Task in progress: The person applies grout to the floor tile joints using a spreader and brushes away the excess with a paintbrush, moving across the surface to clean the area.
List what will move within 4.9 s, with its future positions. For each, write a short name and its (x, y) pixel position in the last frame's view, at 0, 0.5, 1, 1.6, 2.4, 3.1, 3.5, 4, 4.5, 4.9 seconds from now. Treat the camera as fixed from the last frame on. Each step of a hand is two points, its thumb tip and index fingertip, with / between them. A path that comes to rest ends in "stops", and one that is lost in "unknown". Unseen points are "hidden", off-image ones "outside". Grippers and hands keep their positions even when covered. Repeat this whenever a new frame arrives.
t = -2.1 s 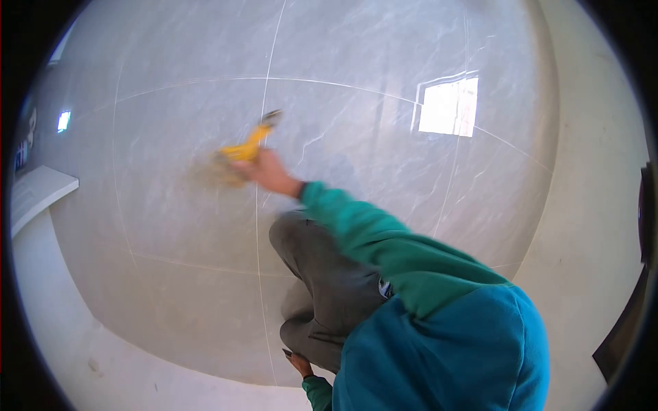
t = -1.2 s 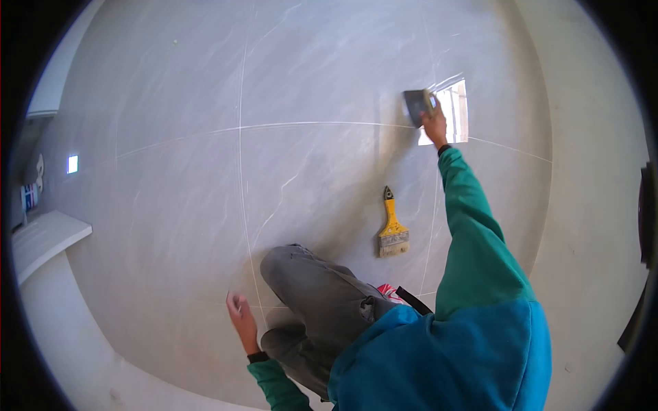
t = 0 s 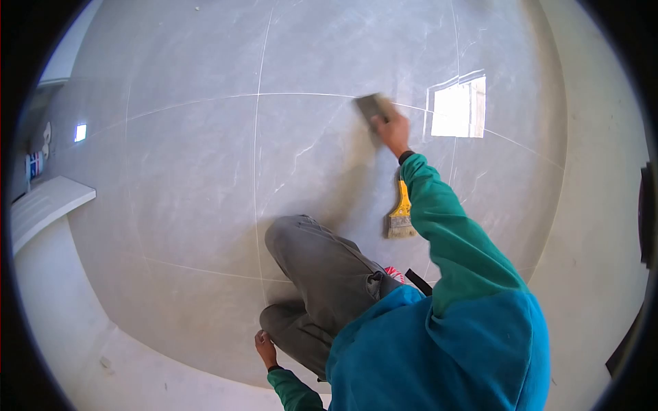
dark flat grout spreader: (373, 109) (363, 110) (360, 110) (348, 71) (342, 100) (339, 111) (384, 73) (288, 93) (281, 91) (273, 95)
right hand: (375, 118)/(381, 100) (378, 117)/(372, 110) (372, 113)/(368, 108) (343, 73)/(343, 59) (343, 95)/(341, 82) (354, 112)/(352, 108) (379, 74)/(389, 76) (287, 89)/(296, 78) (278, 95)/(286, 84) (269, 93)/(276, 82)

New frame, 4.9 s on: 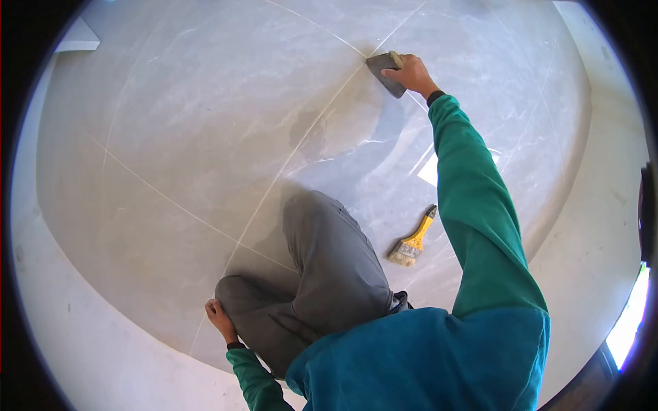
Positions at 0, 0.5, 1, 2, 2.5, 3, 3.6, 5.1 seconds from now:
yellow-handled paintbrush: (414, 239) (414, 239) (414, 239) (506, 199) (244, 120) (466, 119) (418, 162) (419, 245)
dark flat grout spreader: (387, 72) (342, 103) (266, 206) (171, 287) (220, 295) (228, 303) (224, 302) (433, 191)
left hand: (214, 301)/(218, 303) (216, 299)/(218, 301) (251, 213)/(252, 202) (168, 293)/(164, 293) (215, 301)/(214, 296) (221, 309)/(224, 303) (220, 311)/(219, 304) (295, 223)/(279, 195)
right hand: (387, 68)/(396, 63) (339, 104)/(348, 97) (346, 236)/(357, 200) (501, 193)/(501, 199) (262, 130)/(263, 123) (454, 117)/(458, 124) (413, 173)/(417, 162) (435, 195)/(435, 201)

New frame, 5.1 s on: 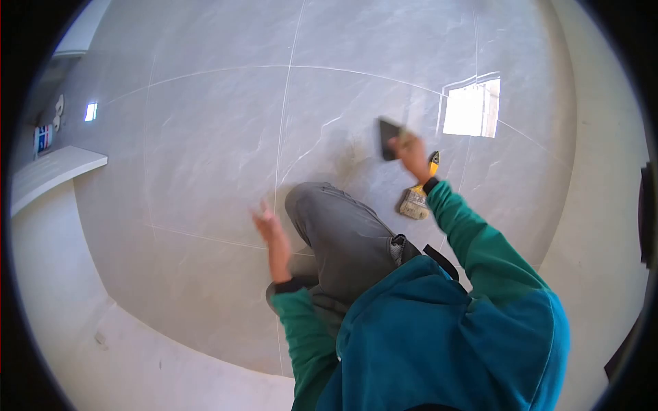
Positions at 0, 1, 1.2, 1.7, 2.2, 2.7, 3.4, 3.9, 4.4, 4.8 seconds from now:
yellow-handled paintbrush: (419, 190) (419, 190) (419, 190) (419, 190) (419, 190) (419, 190) (403, 191) (318, 16) (354, 35) (166, 90)
dark flat grout spreader: (392, 139) (358, 99) (362, 94) (260, 87) (259, 101) (233, 221) (257, 237) (232, 240) (236, 249) (221, 215)
left hand: (268, 217)/(259, 203) (278, 301)/(267, 301) (279, 300)/(266, 301) (279, 296)/(264, 297) (278, 297)/(262, 297) (273, 294)/(259, 295) (258, 243)/(259, 236) (232, 243)/(234, 242) (235, 250)/(237, 248) (218, 219)/(219, 216)
right hand: (394, 142)/(401, 147) (353, 104)/(356, 95) (352, 93)/(359, 88) (251, 91)/(262, 82) (257, 104)/(262, 98) (242, 222)/(242, 216) (393, 206)/(411, 200) (316, 32)/(325, 32) (333, 48)/(343, 48) (173, 103)/(180, 102)

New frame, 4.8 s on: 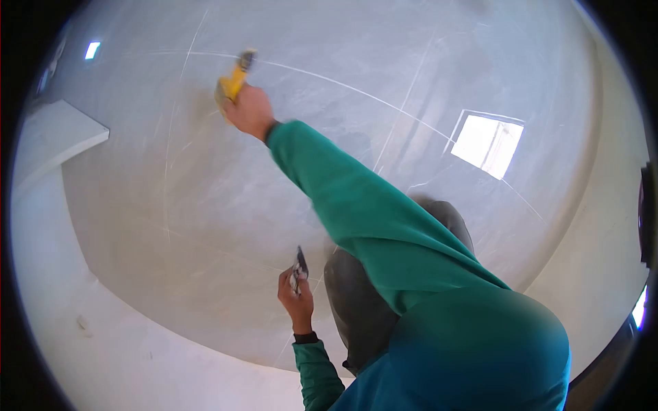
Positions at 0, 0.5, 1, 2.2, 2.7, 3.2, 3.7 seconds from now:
yellow-handled paintbrush: (234, 82) (343, 118) (499, 134) (455, 32) (457, 50) (138, 168) (371, 65)
dark flat grout spreader: (299, 268) (315, 218) (378, 153) (233, 230) (266, 239) (280, 153) (158, 235)
left hand: (298, 275)/(295, 268) (321, 237)/(319, 216) (376, 161)/(377, 139) (242, 238)/(231, 223) (275, 245)/(262, 228) (289, 163)/(278, 145) (166, 231)/(157, 228)
right hand: (233, 100)/(242, 99) (337, 143)/(345, 138) (483, 137)/(479, 142) (443, 50)/(448, 50) (449, 76)/(450, 67) (170, 170)/(170, 167) (371, 81)/(382, 77)

